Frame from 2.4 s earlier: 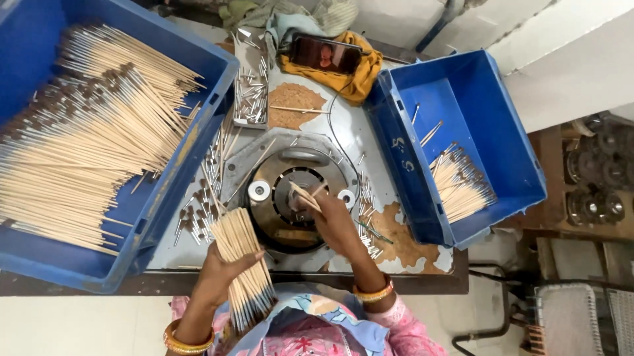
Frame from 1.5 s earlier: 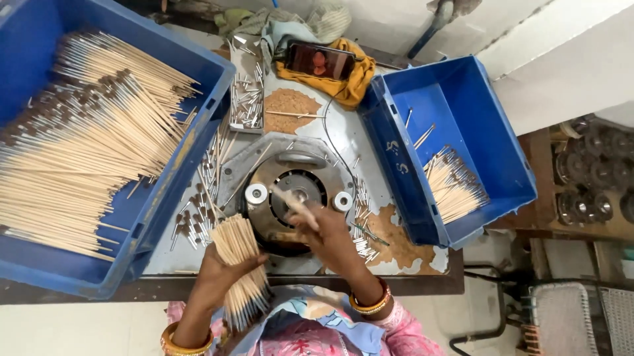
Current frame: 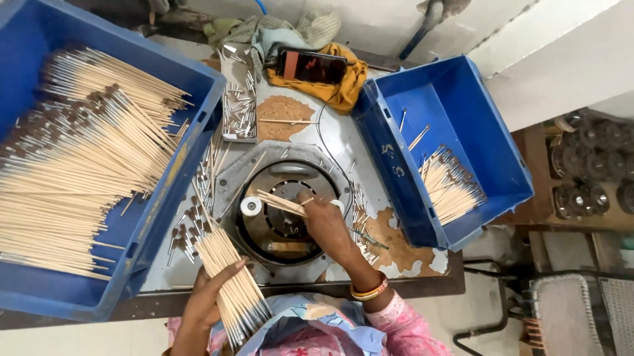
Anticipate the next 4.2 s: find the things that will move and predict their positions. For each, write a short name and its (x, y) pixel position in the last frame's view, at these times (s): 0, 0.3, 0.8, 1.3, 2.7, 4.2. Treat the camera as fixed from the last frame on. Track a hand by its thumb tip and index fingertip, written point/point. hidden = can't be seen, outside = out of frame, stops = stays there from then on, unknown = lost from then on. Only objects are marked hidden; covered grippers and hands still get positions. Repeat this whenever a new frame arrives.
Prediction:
small bunch of wooden paintbrushes: (288, 206) (282, 234) (289, 204) (279, 250) (292, 218) (288, 210)
left hand: (238, 265)/(239, 258) (255, 269)/(249, 252) (239, 268)/(241, 260) (267, 268)/(262, 246) (245, 275)/(240, 264) (238, 271)/(240, 265)
right hand: (307, 213)/(302, 203) (287, 247)/(281, 233) (306, 214)/(303, 197) (297, 254)/(296, 244) (295, 226)/(293, 216) (301, 214)/(298, 204)

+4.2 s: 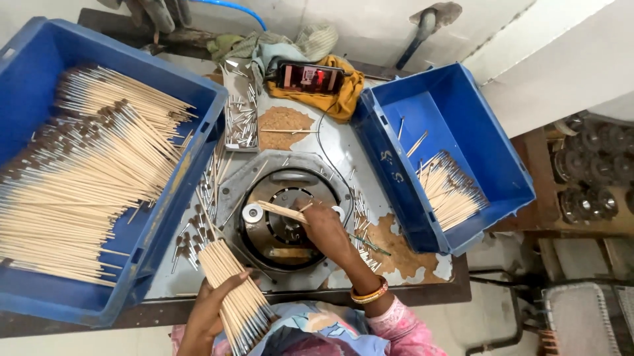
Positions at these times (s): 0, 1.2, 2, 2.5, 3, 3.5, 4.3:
large bundle of wooden paintbrushes: (236, 294) (247, 281) (249, 284) (234, 293) (240, 280) (236, 290) (238, 288)
small bunch of wooden paintbrushes: (288, 213) (273, 257) (268, 265) (288, 212) (317, 207) (291, 225) (297, 213)
left hand: (241, 274)/(243, 269) (265, 273)/(259, 253) (267, 277)/(260, 253) (238, 274)/(239, 268) (259, 267)/(250, 255) (253, 276)/(247, 265) (247, 276)/(246, 267)
right hand: (302, 216)/(298, 206) (298, 258)/(294, 248) (288, 266)/(287, 256) (305, 216)/(298, 204) (317, 227)/(313, 213) (296, 233)/(293, 221) (300, 223)/(297, 206)

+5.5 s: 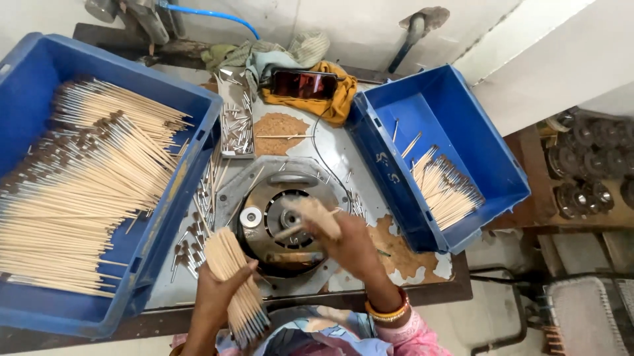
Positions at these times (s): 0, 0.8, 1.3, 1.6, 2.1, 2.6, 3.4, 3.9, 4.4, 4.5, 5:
large bundle of wooden paintbrushes: (236, 283) (245, 288) (235, 299) (246, 290) (237, 298) (240, 290) (237, 282) (241, 294) (241, 300) (238, 300) (239, 287)
small bunch of wooden paintbrushes: (318, 217) (307, 233) (292, 219) (287, 249) (291, 215) (294, 218) (302, 210) (293, 230) (291, 222) (291, 221) (312, 235)
left hand: (258, 272)/(251, 261) (263, 280)/(259, 268) (247, 289)/(241, 280) (265, 282)/(259, 270) (246, 286)/(245, 276) (252, 273)/(249, 264) (255, 272)/(251, 264) (255, 284)/(251, 271) (245, 277)/(241, 269) (242, 284)/(241, 277) (262, 278)/(256, 265)
right hand: (309, 240)/(304, 225) (306, 249)/(306, 237) (298, 230)/(292, 215) (301, 257)/(297, 248) (298, 224)/(297, 214) (317, 223)/(311, 203) (312, 220)/(313, 208) (291, 240)/(288, 224) (311, 227)/(302, 207) (307, 227)/(300, 211) (307, 247)/(308, 235)

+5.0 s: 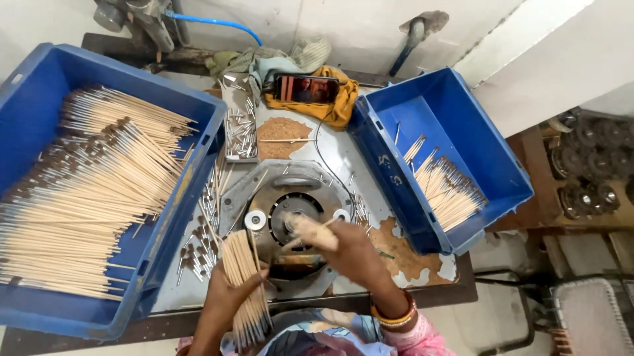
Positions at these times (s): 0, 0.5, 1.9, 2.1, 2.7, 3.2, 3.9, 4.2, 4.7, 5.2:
large bundle of wooden paintbrushes: (244, 287) (242, 299) (245, 294) (241, 294) (246, 296) (251, 282) (247, 296) (260, 277) (265, 290) (250, 304)
small bunch of wooden paintbrushes: (315, 233) (295, 220) (292, 220) (288, 213) (295, 218) (274, 268) (303, 218) (310, 227) (309, 231) (324, 277)
left hand: (266, 278)/(260, 264) (253, 287)/(250, 279) (253, 273)/(251, 268) (255, 286)/(253, 277) (252, 275)/(250, 268) (267, 283)/(263, 266) (261, 285)/(255, 272) (275, 266)/(273, 256) (283, 281)/(276, 266) (261, 287)/(259, 277)
right hand: (310, 245)/(311, 234) (302, 229)/(298, 214) (310, 224)/(303, 204) (303, 224)/(298, 209) (311, 222)/(303, 203) (289, 269)/(279, 249) (308, 230)/(307, 218) (295, 240)/(304, 244) (292, 248)/(301, 249) (319, 303)/(317, 293)

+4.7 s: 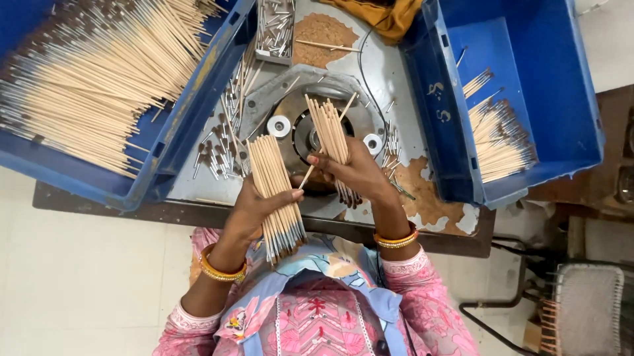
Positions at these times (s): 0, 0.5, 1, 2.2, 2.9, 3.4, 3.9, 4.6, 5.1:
large bundle of wooden paintbrushes: (275, 198) (258, 210) (255, 210) (117, 68) (99, 54) (58, 74) (154, 146) (262, 226) (241, 200)
small bunch of wooden paintbrushes: (333, 146) (339, 199) (501, 147) hidden hidden hidden hidden hidden hidden
left hand: (296, 193)/(291, 177) (272, 195)/(271, 186) (269, 202)/(270, 191) (120, 62)/(136, 45) (118, 71)/(93, 41) (55, 41)/(40, 28) unknown
right hand: (311, 161)/(321, 164) (328, 223)/(328, 213) (486, 150)/(483, 142) (481, 154)/(486, 154) (483, 154)/(489, 156) (485, 151)/(490, 154) (483, 147)/(490, 140) (239, 188)/(232, 173) (366, 125)/(360, 129)

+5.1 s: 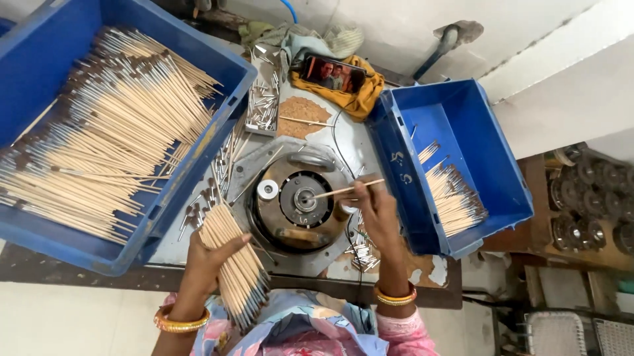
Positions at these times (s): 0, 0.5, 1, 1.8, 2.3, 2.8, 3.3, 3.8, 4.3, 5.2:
large bundle of wooden paintbrushes: (234, 265) (238, 275) (252, 267) (252, 264) (241, 270) (247, 264) (245, 267) (239, 264) (253, 260) (259, 253)
few wooden paintbrushes: (347, 189) (320, 194) (324, 222) (299, 230) (306, 192) (324, 186) (314, 204) (303, 188) (274, 236) (281, 235)
left hand: (248, 245)/(237, 231) (248, 252)/(238, 235) (274, 252)/(265, 226) (275, 258)/(274, 229) (251, 253)/(240, 236) (262, 250)/(242, 227) (259, 251)/(245, 232) (250, 248)/(239, 229) (271, 252)/(267, 227) (278, 252)/(275, 226)
right hand: (351, 193)/(345, 196) (315, 197)/(318, 195) (325, 234)/(318, 227) (306, 241)/(308, 232) (316, 203)/(311, 191) (333, 202)/(330, 193) (311, 214)/(304, 207) (320, 204)/(316, 188) (300, 237)/(297, 227) (299, 239)/(299, 227)

